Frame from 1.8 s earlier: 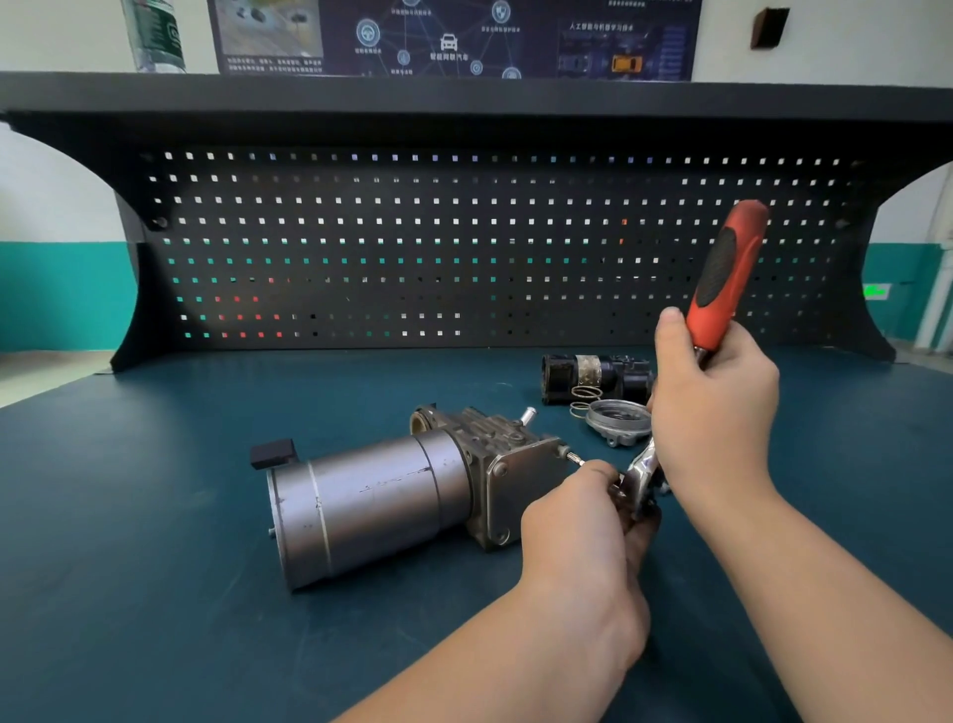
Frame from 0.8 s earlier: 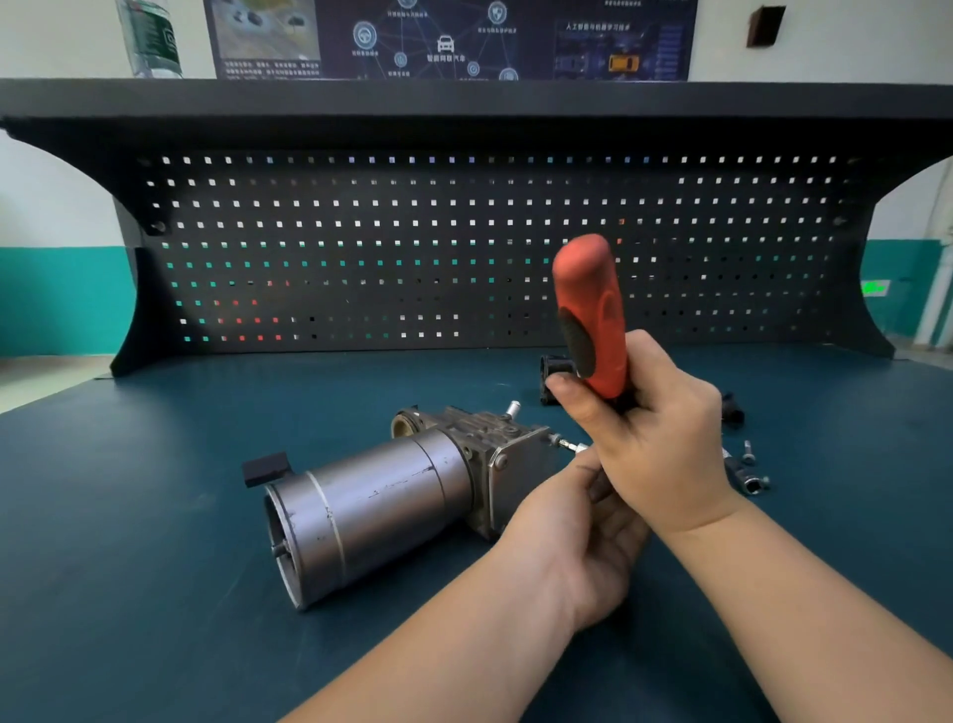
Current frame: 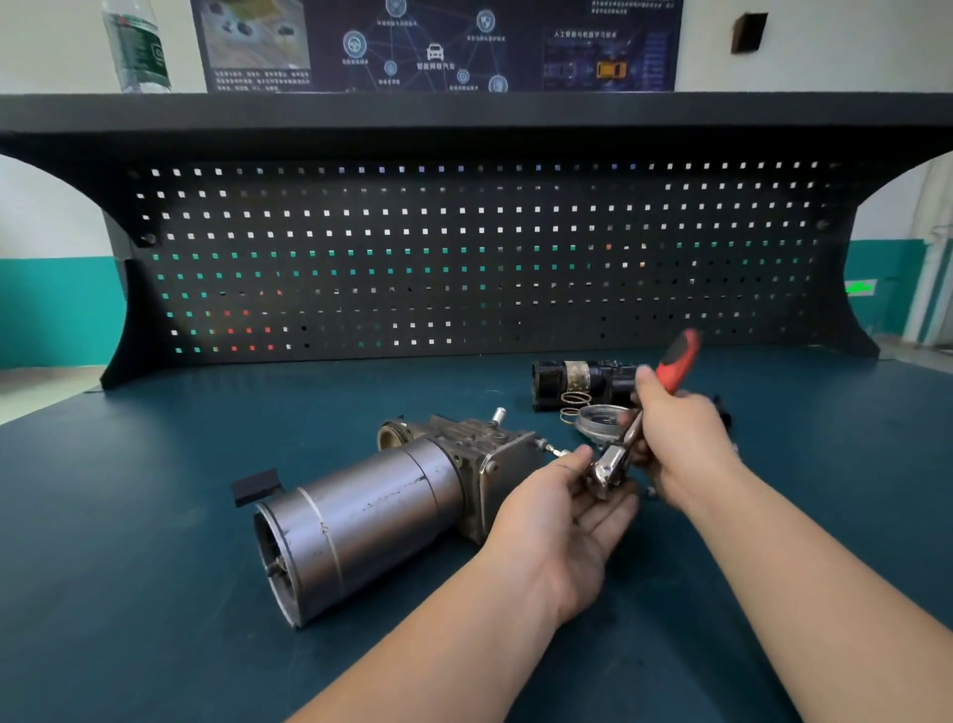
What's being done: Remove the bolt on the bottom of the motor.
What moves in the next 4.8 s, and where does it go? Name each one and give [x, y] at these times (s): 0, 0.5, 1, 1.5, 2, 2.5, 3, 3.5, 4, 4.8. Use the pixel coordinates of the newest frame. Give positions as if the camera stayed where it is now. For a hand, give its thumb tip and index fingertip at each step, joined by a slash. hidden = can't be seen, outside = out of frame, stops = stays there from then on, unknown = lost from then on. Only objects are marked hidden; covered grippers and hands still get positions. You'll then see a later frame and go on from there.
ratchet wrench with red handle: [648, 410] [650, 429] [641, 358] [625, 361] [650, 365] [694, 362] [650, 383] [754, 456] [725, 478] [674, 393]
silver compressor motor: [402, 505] [402, 505] [402, 505] [402, 505] [402, 505] [402, 505] [402, 505] [402, 505] [425, 519] [406, 502]
short silver bolt: [542, 444] [543, 443] [543, 445] [543, 447] [554, 424] [565, 400] [575, 377] [684, 418] hidden hidden
left hand: [602, 452]/[619, 457] [603, 451]/[618, 460] [601, 460]/[618, 462] [605, 458]/[620, 466] [555, 429]/[575, 441] [588, 435]/[606, 438] [549, 360]/[589, 406] [512, 336]/[523, 399] [525, 467]/[506, 439] [565, 442]/[597, 467]
right hand: [640, 366]/[623, 398] [641, 389]/[629, 417] [618, 328]/[614, 361] [595, 334]/[599, 363] [635, 325]/[628, 366] [661, 318]/[683, 342] [578, 360]/[567, 366] [690, 417]/[707, 419] [684, 460]/[689, 455] [642, 324]/[678, 376]

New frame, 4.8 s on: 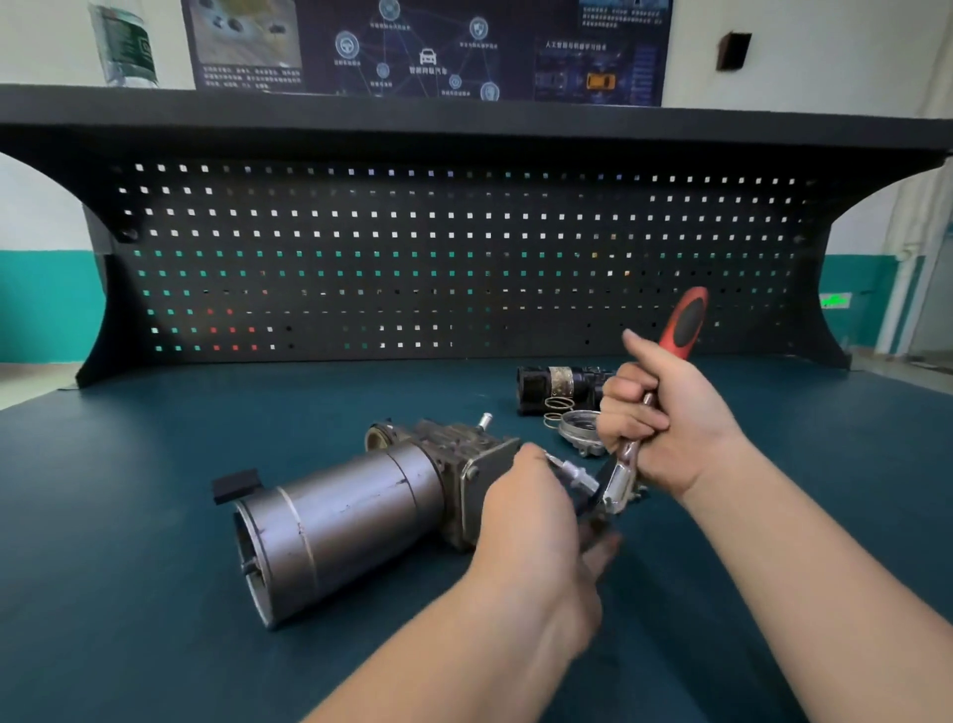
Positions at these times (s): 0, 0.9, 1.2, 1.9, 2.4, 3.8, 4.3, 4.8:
ratchet wrench with red handle: [651, 400] [602, 419] [602, 421] [606, 396] [501, 355] [565, 366] [589, 379] [591, 439]
left hand: [545, 446]/[575, 470] [483, 512]/[475, 410] [495, 490]/[480, 408] [489, 472]/[483, 407] [475, 478]/[479, 421] [474, 496]/[479, 417] [473, 490]/[477, 422] [532, 476]/[532, 537]
right hand: [622, 331]/[654, 383] [570, 364]/[597, 400] [570, 365]/[599, 405] [562, 344]/[589, 384] [467, 292]/[469, 333] [561, 295]/[542, 356] [602, 308]/[572, 358] [626, 385]/[605, 423]

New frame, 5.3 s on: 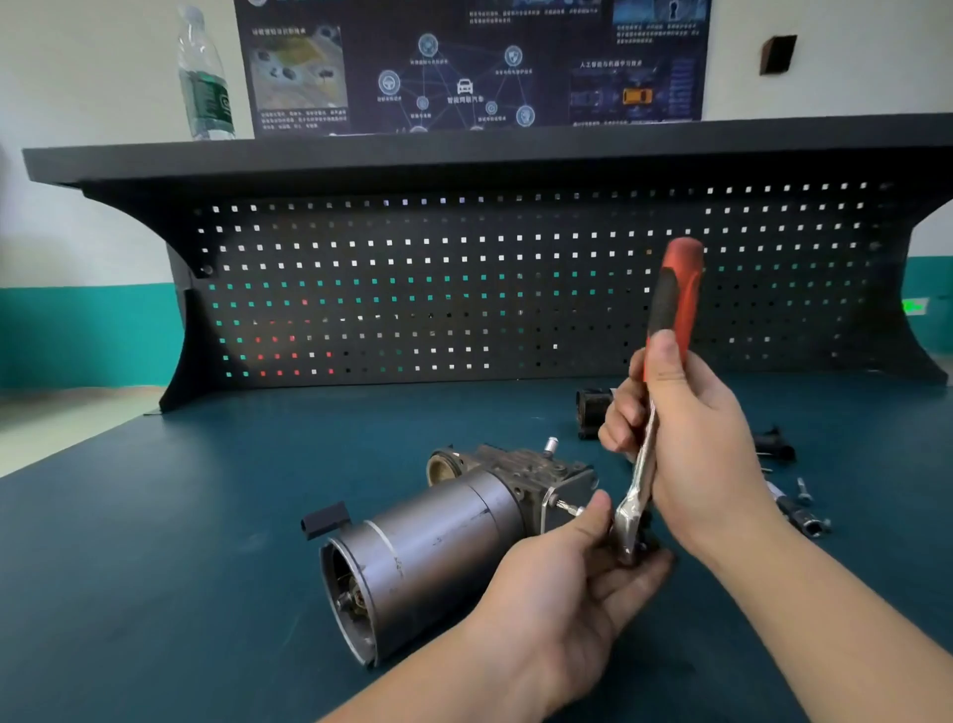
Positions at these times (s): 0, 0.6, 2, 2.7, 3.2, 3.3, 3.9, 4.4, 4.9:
ratchet wrench with red handle: [655, 400] [664, 402] [654, 402] [669, 455] [662, 405] [667, 450] [665, 477] [653, 401] [616, 415]
right hand: [661, 324]/[632, 381] [630, 356]/[644, 392] [618, 365]/[630, 422] [651, 400]/[653, 436] [631, 353]/[638, 411] [648, 398]/[648, 437] [639, 430]/[648, 463] [616, 360]/[628, 425] [572, 402]/[611, 448]

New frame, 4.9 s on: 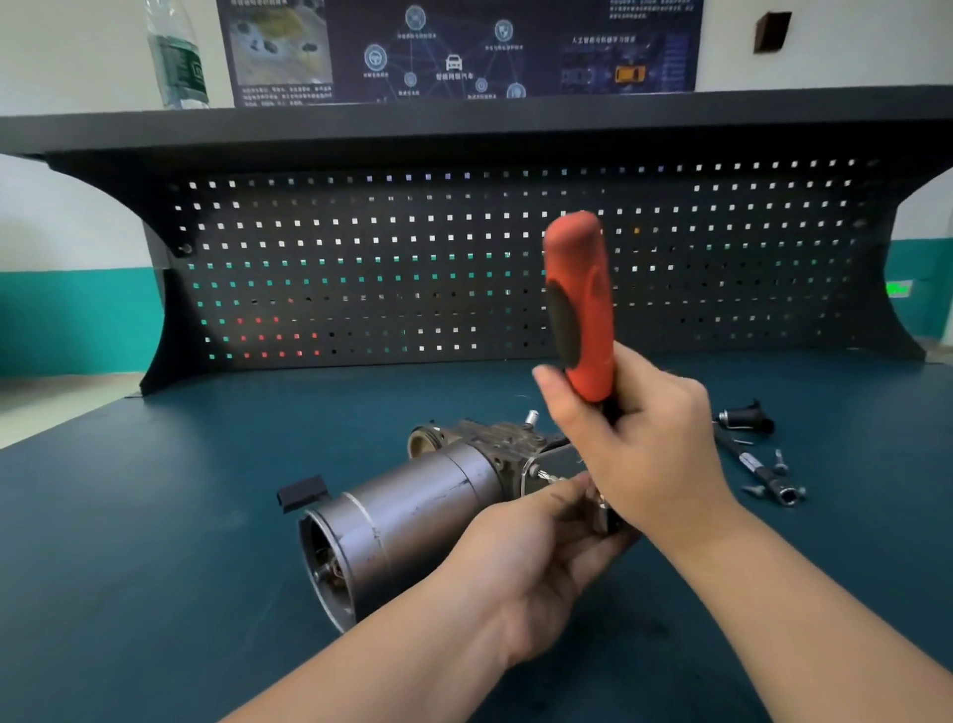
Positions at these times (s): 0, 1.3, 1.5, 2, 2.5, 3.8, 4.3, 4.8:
ratchet wrench with red handle: [591, 380] [650, 366] [645, 441] [642, 452] [638, 368] [649, 419] [646, 387] [592, 371]
right hand: [546, 367]/[586, 414] [616, 319]/[619, 384] [630, 379]/[616, 415] [624, 399]/[620, 434] [606, 328]/[611, 389] [630, 372]/[625, 412] [625, 335]/[621, 384] [547, 360]/[578, 412]

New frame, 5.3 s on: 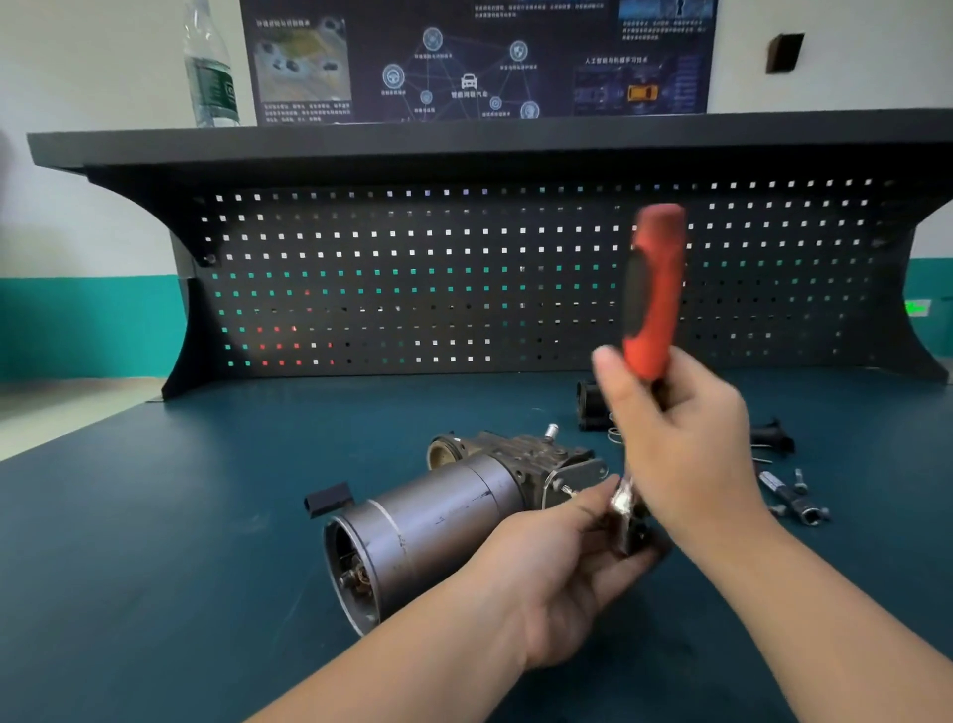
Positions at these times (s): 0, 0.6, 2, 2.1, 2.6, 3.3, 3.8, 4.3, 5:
ratchet wrench with red handle: [643, 380] [673, 394] [643, 384] [672, 399] [651, 386] [656, 374] [654, 374] [634, 389] [623, 393]
right hand: [601, 347]/[623, 407] [655, 338]/[647, 395] [604, 353]/[631, 418] [648, 348]/[648, 403] [609, 356]/[643, 420] [621, 339]/[631, 398] [615, 342]/[648, 412] [593, 362]/[626, 420] [584, 376]/[621, 432]

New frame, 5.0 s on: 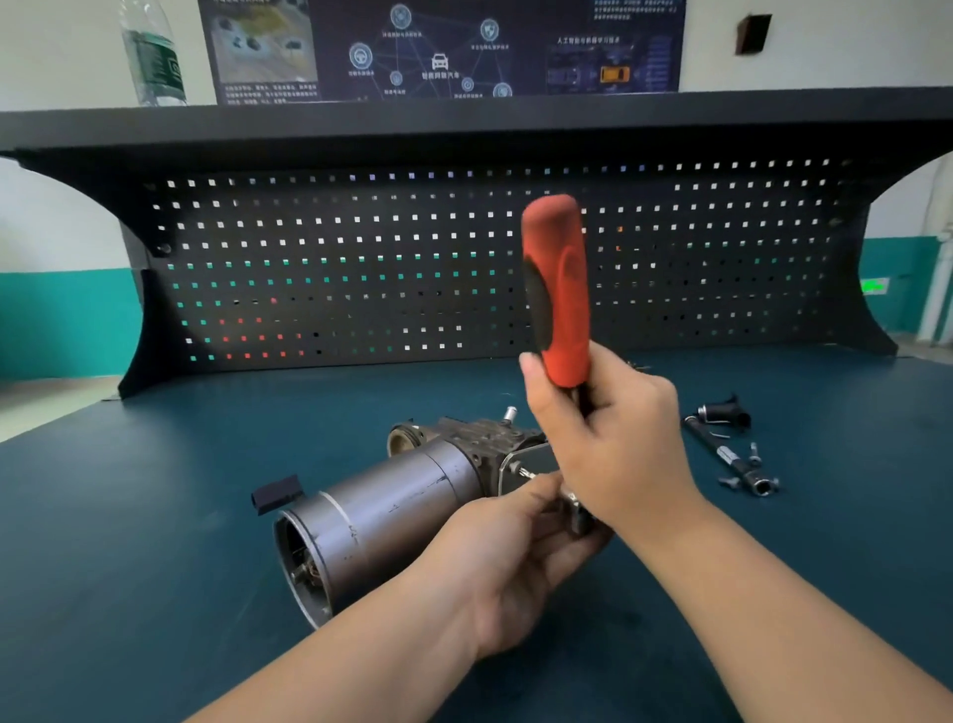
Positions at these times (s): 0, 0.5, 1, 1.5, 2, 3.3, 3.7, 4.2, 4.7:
ratchet wrench with red handle: [566, 373] [611, 354] [623, 427] [619, 376] [622, 393] [571, 375] [622, 445] [586, 370] [627, 393]
left hand: [585, 478]/[609, 495] [586, 468]/[609, 491] [585, 477]/[604, 494] [584, 477]/[609, 494] [569, 483]/[598, 514] [585, 480]/[609, 498] [584, 468]/[615, 490] [582, 486]/[605, 503] [540, 450]/[571, 469]
right hand: [527, 357]/[564, 411] [573, 321]/[598, 385] [611, 379]/[602, 414] [594, 330]/[599, 388] [605, 340]/[608, 396] [524, 361]/[565, 413] [613, 392]/[601, 428] [546, 338]/[565, 400] [613, 337]/[607, 394]

